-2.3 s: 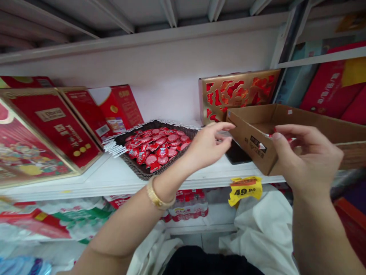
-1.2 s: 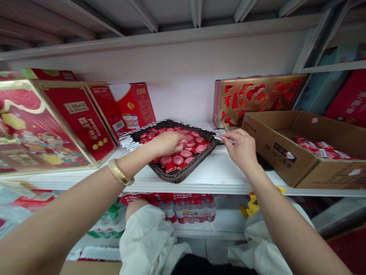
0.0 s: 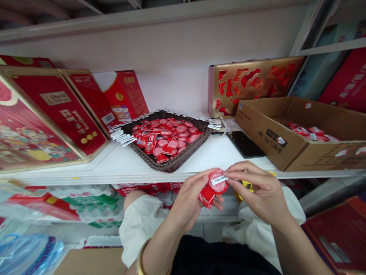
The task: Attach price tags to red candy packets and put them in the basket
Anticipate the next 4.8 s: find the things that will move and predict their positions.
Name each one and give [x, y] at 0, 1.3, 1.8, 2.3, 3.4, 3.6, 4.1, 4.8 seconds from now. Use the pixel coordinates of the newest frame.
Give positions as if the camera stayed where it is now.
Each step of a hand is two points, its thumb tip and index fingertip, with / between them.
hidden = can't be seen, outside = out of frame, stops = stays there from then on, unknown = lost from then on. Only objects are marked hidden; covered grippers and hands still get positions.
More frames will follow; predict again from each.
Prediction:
dark wicker basket of candy: [164, 141] [164, 141] [164, 141] [164, 141] [164, 141] [163, 138] [164, 141] [162, 148]
left hand: [213, 174]/[222, 173] [223, 185]/[219, 171] [222, 181]/[218, 178] [224, 182]/[220, 178] [233, 137]/[237, 124] [199, 144]/[201, 140] [186, 155]/[190, 152] [174, 138]/[179, 136]

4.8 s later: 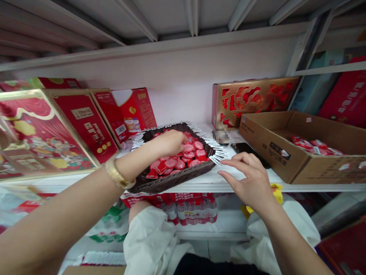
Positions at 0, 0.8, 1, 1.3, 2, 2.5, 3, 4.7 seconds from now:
red candy packet: hidden [188, 139] [212, 175] [225, 188] [226, 189] [229, 193] [230, 195] hidden
white barcode price tag: [216, 160] [232, 162] [253, 175] [238, 185] [230, 187] [232, 190] [232, 191] hidden
left hand: [183, 149]/[187, 147] [191, 142]/[193, 137] [215, 171]/[216, 159] [226, 185]/[231, 174] [231, 188]/[231, 177] [234, 189]/[232, 179] [231, 190]/[230, 180] [222, 149]/[227, 145]
right hand: [221, 170]/[220, 164] [241, 166]/[240, 166] [258, 178]/[260, 176] [248, 187]/[245, 183] [238, 189]/[235, 180] [240, 185]/[235, 182] [240, 185]/[235, 184] [265, 154]/[263, 155]

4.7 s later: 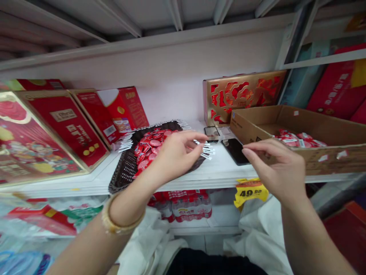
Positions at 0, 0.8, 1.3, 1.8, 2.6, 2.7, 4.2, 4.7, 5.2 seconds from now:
red candy packet: hidden hidden [179, 155] [200, 198] [204, 213] [207, 214] [211, 200] [250, 171] hidden
white barcode price tag: hidden [202, 155] [217, 156] [216, 184] [210, 207] [212, 205] [216, 196] [255, 171] hidden
right hand: [245, 151]/[244, 151] [210, 158]/[209, 158] [225, 163]/[223, 161] [227, 185]/[221, 185] [219, 199]/[209, 196] [218, 198]/[212, 188] [221, 189]/[218, 194] [263, 168]/[260, 167] unknown

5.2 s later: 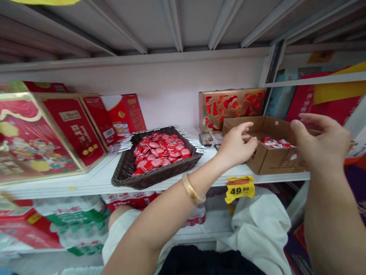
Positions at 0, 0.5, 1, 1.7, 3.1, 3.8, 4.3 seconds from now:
red candy packet: hidden hidden hidden [184, 161] [196, 189] stops
white barcode price tag: hidden [203, 152] [202, 151] [206, 148] [198, 188] [200, 186] [201, 186]
left hand: [254, 137]/[252, 123] [185, 154]/[181, 154] [190, 155]/[187, 153] [192, 165]/[190, 152] [197, 188]/[203, 177] stops

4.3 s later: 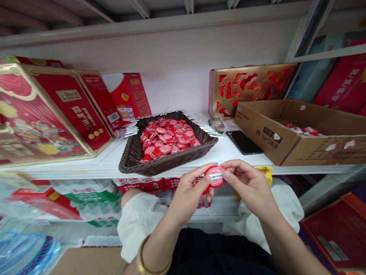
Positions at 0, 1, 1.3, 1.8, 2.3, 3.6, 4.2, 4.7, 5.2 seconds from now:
dark wicker basket of candy: [166, 143] [166, 143] [163, 142] [161, 144] [155, 144] stops
red candy packet: hidden hidden hidden hidden hidden [189, 166] [199, 181] [197, 183] [200, 181]
white barcode price tag: hidden hidden hidden hidden [201, 154] [232, 159] [211, 181] [206, 182] [206, 183]
left hand: [213, 176]/[216, 164] [287, 121]/[290, 97] [207, 135]/[207, 131] [201, 153]/[192, 157] [180, 149]/[176, 159] [200, 176]/[191, 160] [207, 185]/[202, 167] [203, 181]/[201, 171] [202, 180]/[202, 173]
right hand: [223, 171]/[221, 169] [323, 114]/[342, 99] [253, 136]/[251, 137] [224, 151]/[224, 147] [209, 164]/[209, 160] [238, 167]/[241, 159] [219, 184]/[217, 180] [213, 185]/[212, 181] [213, 182]/[213, 177]

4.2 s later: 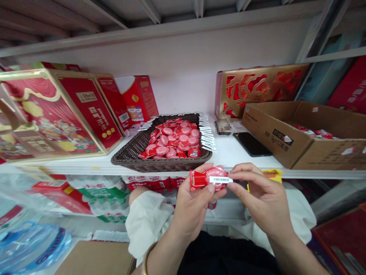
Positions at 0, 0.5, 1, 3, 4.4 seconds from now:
left hand: [217, 184]/[211, 167] [213, 180]/[210, 171] [212, 179]/[211, 172] [323, 143]/[327, 130] [186, 144]/[191, 139]

